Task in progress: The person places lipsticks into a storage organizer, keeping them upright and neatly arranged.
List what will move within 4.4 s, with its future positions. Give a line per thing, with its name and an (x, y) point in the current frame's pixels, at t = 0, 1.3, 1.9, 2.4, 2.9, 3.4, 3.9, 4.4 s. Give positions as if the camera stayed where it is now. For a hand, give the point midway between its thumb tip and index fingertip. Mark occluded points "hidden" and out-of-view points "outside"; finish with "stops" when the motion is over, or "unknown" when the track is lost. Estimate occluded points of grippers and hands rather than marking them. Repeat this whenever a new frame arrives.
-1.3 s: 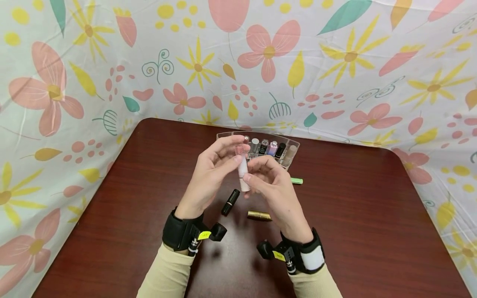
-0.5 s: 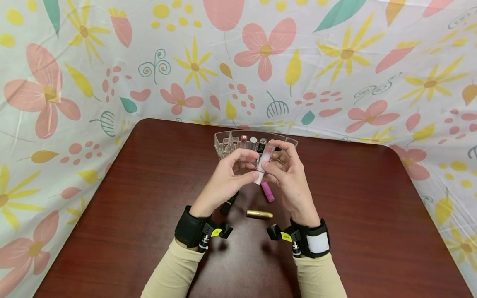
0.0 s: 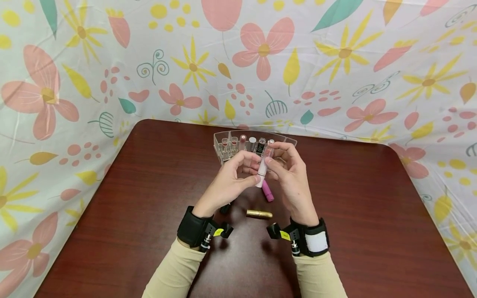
pale pink and white lipstick: (265, 164) (230, 153) stops
left hand: (267, 170) (238, 184) (239, 187) (239, 188) (239, 189) (239, 191) (230, 200) (230, 199)
right hand: (274, 151) (239, 144) (236, 147) (235, 152) (237, 153) (243, 156) (243, 186) (232, 194)

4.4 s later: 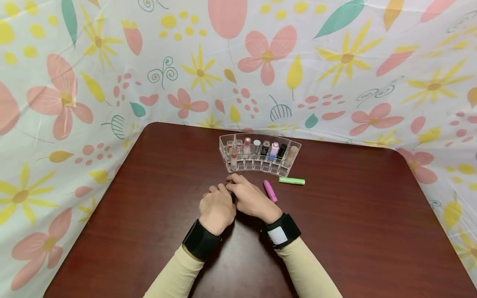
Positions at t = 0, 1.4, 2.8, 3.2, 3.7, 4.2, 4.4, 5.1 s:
black lipstick with gold band: hidden (247, 170) (260, 165) (258, 166) (258, 165) (258, 164) (258, 164) (260, 171)
left hand: (235, 200) (253, 173) (260, 168) (259, 165) (259, 164) (259, 165) (260, 166) (267, 169)
right hand: (237, 195) (260, 173) (279, 165) (273, 169) (273, 168) (273, 166) (275, 163) (270, 157)

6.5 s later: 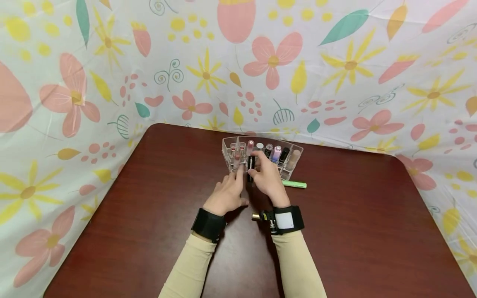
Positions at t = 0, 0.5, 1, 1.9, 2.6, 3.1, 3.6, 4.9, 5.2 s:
black lipstick with gold band: (251, 168) (246, 159) stops
hot pink lipstick: (273, 193) (273, 193) (273, 193) (273, 193) (273, 188) (274, 190) (280, 182) (296, 175) (296, 174)
left hand: (253, 183) (248, 195) (248, 195) (248, 194) (274, 190) (276, 196) (285, 189) (281, 181) (281, 181)
right hand: (256, 160) (252, 151) (249, 156) (283, 170) (276, 191) (275, 189) (281, 181) (286, 181) (288, 180)

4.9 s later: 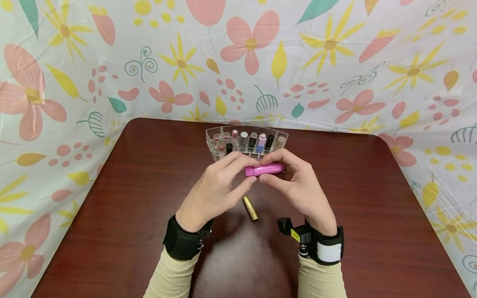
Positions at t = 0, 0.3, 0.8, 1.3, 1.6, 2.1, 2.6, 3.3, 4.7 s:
hot pink lipstick: (265, 170) (264, 169) (264, 167) (257, 164) (250, 170) (245, 176) (250, 165) (239, 149) (239, 151)
left hand: (263, 172) (263, 172) (263, 171) (269, 167) (264, 172) (257, 181) (249, 195) stops
right hand: (268, 171) (270, 170) (270, 168) (267, 157) (257, 164) (251, 170) (257, 158) (246, 144) (258, 159)

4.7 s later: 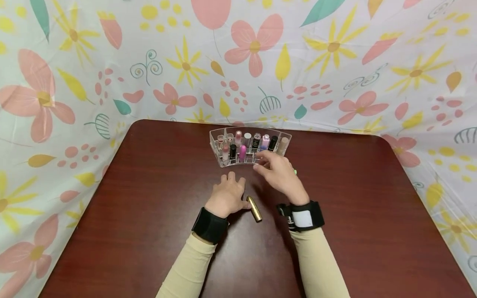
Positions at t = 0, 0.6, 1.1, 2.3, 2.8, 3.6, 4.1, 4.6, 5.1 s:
gold lipstick: (254, 209) (254, 209) (254, 203) (256, 188) (261, 170) (260, 169) (260, 169) (263, 168) (257, 170)
left hand: (253, 196) (248, 195) (257, 205) (257, 190) (263, 172) (263, 172) (263, 171) (273, 171) (269, 171)
right hand: (262, 159) (261, 186) (260, 192) (267, 190) (273, 174) (274, 173) (273, 172) (275, 155) (266, 162)

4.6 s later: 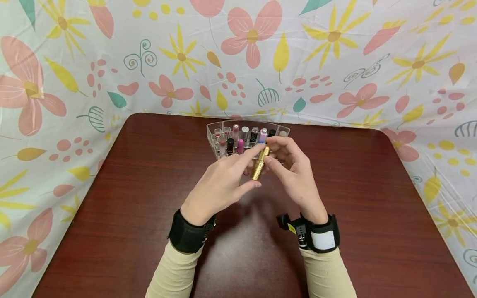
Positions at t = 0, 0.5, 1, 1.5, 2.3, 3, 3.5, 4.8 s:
gold lipstick: (260, 163) (254, 164) (252, 166) (253, 152) (250, 143) (249, 146) stops
left hand: (270, 166) (267, 166) (260, 170) (245, 192) (245, 192) (245, 192) (245, 192) (285, 170)
right hand: (273, 150) (264, 156) (257, 160) (260, 146) (255, 139) (254, 142) (257, 141) (299, 161)

